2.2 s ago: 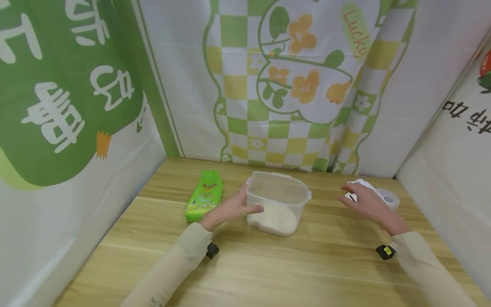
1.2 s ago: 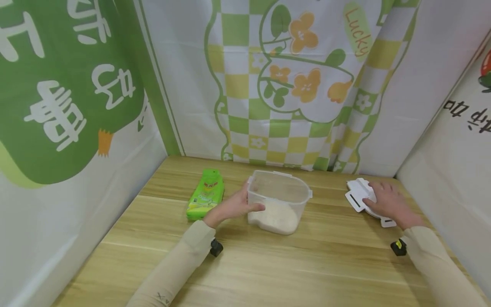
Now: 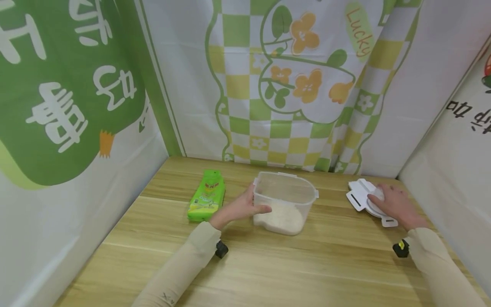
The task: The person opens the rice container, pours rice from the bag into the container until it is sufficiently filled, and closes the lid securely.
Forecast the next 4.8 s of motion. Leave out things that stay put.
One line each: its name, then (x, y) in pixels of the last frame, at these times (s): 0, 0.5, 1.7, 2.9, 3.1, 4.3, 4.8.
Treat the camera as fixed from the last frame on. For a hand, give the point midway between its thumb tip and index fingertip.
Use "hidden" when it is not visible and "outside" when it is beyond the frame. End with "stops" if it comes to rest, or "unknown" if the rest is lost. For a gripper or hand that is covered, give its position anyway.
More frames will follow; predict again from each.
white latching lid with clear cup: (372, 200) (369, 190) (332, 175) (284, 185) stops
left hand: (259, 189) (258, 190) (258, 192) (259, 195) (260, 196) (250, 190) (246, 181)
right hand: (363, 189) (366, 177) (340, 159) (296, 169) (296, 172) (295, 177) (302, 181)

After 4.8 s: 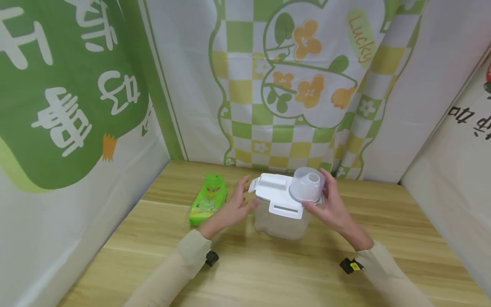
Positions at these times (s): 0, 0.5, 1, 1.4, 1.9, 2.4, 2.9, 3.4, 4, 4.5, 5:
left hand: (248, 185) (258, 186) (263, 191) (266, 194) (272, 199) stops
right hand: (304, 186) (302, 199) (293, 203) (292, 202) (293, 202) stops

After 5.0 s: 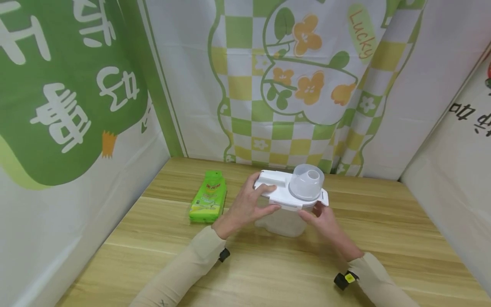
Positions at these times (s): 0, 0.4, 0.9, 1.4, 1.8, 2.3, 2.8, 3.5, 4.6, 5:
left hand: (269, 197) (269, 197) (269, 197) (266, 195) (265, 191) (262, 184) (262, 183) (268, 186) (275, 194) (275, 195)
right hand: (296, 199) (303, 196) (307, 186) (307, 189) (307, 190) (303, 196) (299, 198) (295, 200) stops

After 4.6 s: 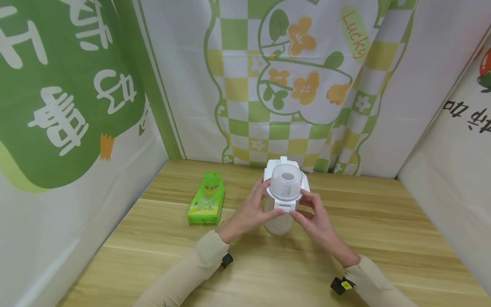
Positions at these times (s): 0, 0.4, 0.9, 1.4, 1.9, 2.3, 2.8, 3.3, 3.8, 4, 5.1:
left hand: (273, 193) (272, 194) (271, 194) (272, 193) (277, 192) (278, 192) (274, 192) (271, 193) (267, 196) (266, 198) (256, 184)
right hand: (288, 201) (288, 200) (288, 200) (289, 200) (292, 201) (293, 204) (293, 200) (298, 195) (303, 190) (302, 191) (298, 196)

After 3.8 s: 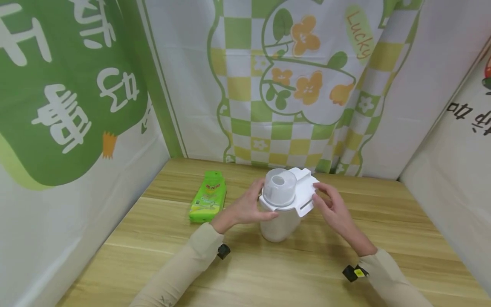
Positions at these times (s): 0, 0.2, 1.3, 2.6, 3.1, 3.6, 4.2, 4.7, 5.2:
left hand: (269, 196) (267, 198) (258, 184) (267, 188) stops

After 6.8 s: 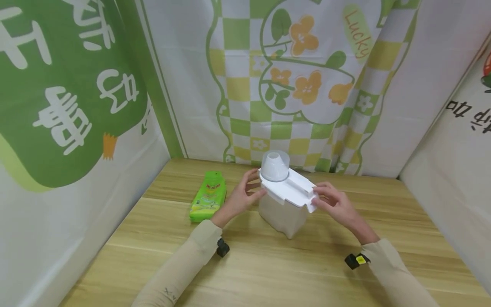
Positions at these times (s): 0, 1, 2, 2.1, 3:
left hand: (255, 179) (263, 183) (289, 200) (289, 200) (285, 201)

